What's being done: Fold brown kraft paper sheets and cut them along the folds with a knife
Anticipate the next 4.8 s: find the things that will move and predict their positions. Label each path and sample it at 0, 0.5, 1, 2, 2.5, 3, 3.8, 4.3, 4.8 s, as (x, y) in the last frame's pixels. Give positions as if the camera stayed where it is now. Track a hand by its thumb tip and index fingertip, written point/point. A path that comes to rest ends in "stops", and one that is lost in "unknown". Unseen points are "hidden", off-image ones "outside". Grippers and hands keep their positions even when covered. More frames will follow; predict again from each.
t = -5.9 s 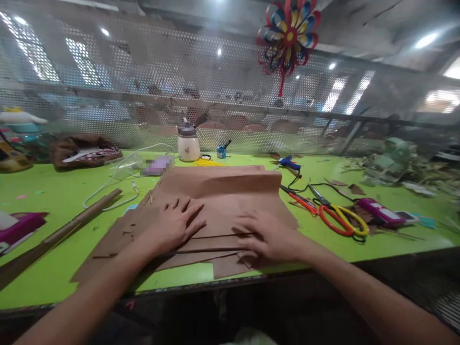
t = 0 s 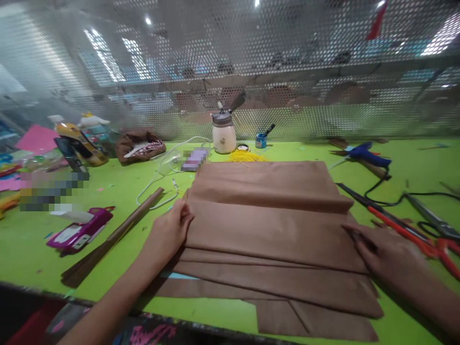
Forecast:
folded brown kraft paper sheet: (270, 233) (261, 228) (270, 232) (255, 224) (268, 233) (269, 231) (263, 227) (262, 227) (271, 225)
right hand: (356, 238)/(345, 229) (360, 232)/(344, 224) (356, 237)/(345, 227) (357, 229)/(344, 225) (355, 233)/(335, 219) (324, 239)/(319, 238) (277, 252)/(265, 228) (360, 258)/(341, 232) (358, 249)/(341, 236)

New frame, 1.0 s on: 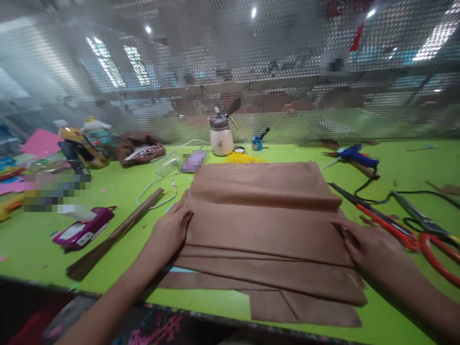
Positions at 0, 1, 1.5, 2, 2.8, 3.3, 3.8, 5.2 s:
folded brown kraft paper sheet: (262, 230) (248, 222) (261, 230) (261, 228) (256, 224) (255, 224) (263, 222) (254, 217)
orange and black utility knife: (375, 217) (375, 217) (375, 217) (375, 217) (375, 217) (375, 217) (375, 217) (407, 224)
right hand: (342, 232)/(333, 225) (343, 225)/(331, 222) (340, 228)/(322, 217) (312, 234)/(308, 235) (268, 248)/(257, 225) (345, 251)/(328, 229) (342, 243)/(328, 232) (413, 232)/(388, 216)

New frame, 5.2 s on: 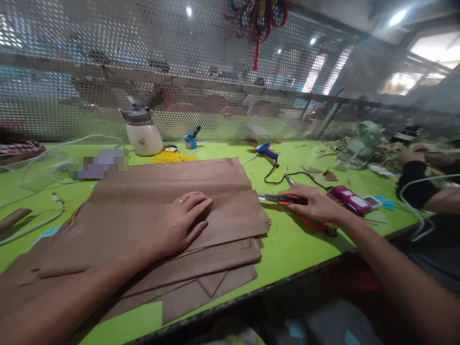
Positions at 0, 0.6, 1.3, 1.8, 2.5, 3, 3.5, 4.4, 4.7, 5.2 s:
orange and black utility knife: (286, 199) (282, 206) (293, 228) (296, 231) (295, 232) (288, 234) (282, 237) (268, 240) (269, 244) (256, 245)
left hand: (204, 220)/(213, 204) (199, 222)/(213, 209) (208, 225)/(219, 220) (212, 235)/(221, 218) (212, 235)/(223, 219) (214, 236)/(225, 223) stops
right hand: (288, 204)/(278, 196) (284, 211)/(273, 203) (296, 237)/(284, 227) (298, 238)/(285, 228) (301, 242)/(288, 230) (292, 242)/(280, 231) (285, 245)/(273, 234) (265, 249)/(259, 243) (272, 254)/(264, 244) (258, 253)/(250, 245)

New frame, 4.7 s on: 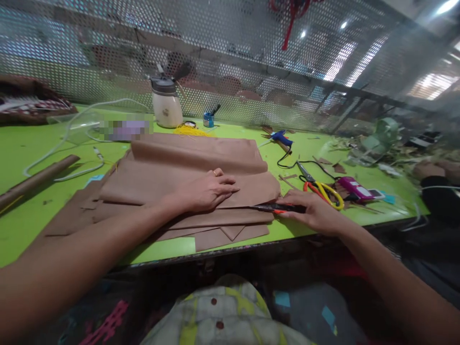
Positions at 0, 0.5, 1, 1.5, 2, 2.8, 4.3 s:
orange and black utility knife: (279, 208) (268, 207) (263, 208) (262, 208) (266, 198) (257, 208) (226, 214)
left hand: (231, 195)/(240, 191) (232, 195)/(240, 191) (231, 194)/(239, 189) (227, 189)/(230, 188) (203, 195)/(208, 187) (210, 196)/(213, 184) (212, 198)/(215, 185)
right hand: (282, 214)/(274, 208) (270, 212)/(263, 207) (265, 214)/(258, 209) (262, 212)/(255, 207) (266, 206)/(256, 200) (258, 215)/(249, 207) (227, 219)/(220, 212)

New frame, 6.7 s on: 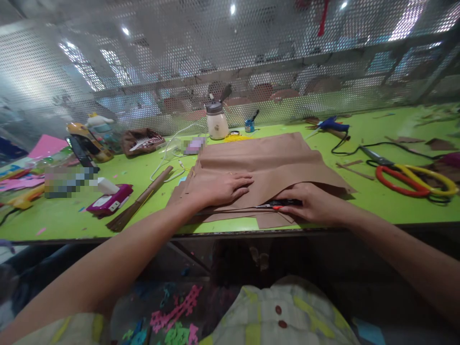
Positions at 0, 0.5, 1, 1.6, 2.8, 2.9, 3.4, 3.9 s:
folded brown kraft paper sheet: (250, 182) (251, 183) (251, 181) (251, 181) (255, 182) (259, 183) (254, 182) (244, 168)
orange and black utility knife: (279, 204) (270, 205) (260, 207) (245, 210) (225, 229) (241, 235) (334, 156) (332, 151)
left hand: (249, 190)/(256, 183) (249, 189)/(255, 183) (247, 189)/(255, 183) (247, 190)/(256, 184) (246, 190)/(256, 183) (248, 189)/(255, 181) (250, 201)/(249, 173) (232, 162)/(227, 165)
right hand: (278, 210)/(267, 205) (271, 211)/(261, 206) (262, 212)/(251, 208) (247, 214)/(240, 211) (236, 233)/(228, 230) (256, 241)/(244, 235) (333, 158)/(333, 150) (325, 172)/(324, 178)

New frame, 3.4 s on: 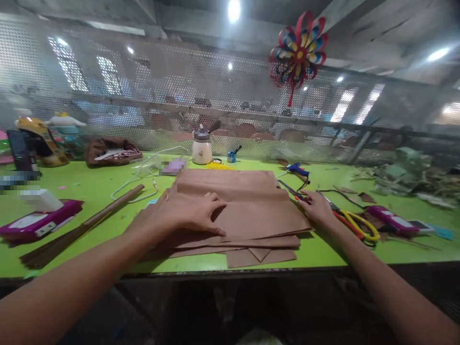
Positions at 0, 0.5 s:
folded brown kraft paper sheet: (231, 215) (224, 200)
left hand: (226, 235)/(228, 205) (213, 193)/(208, 195)
right hand: (300, 199)/(300, 192) (293, 213)/(292, 218)

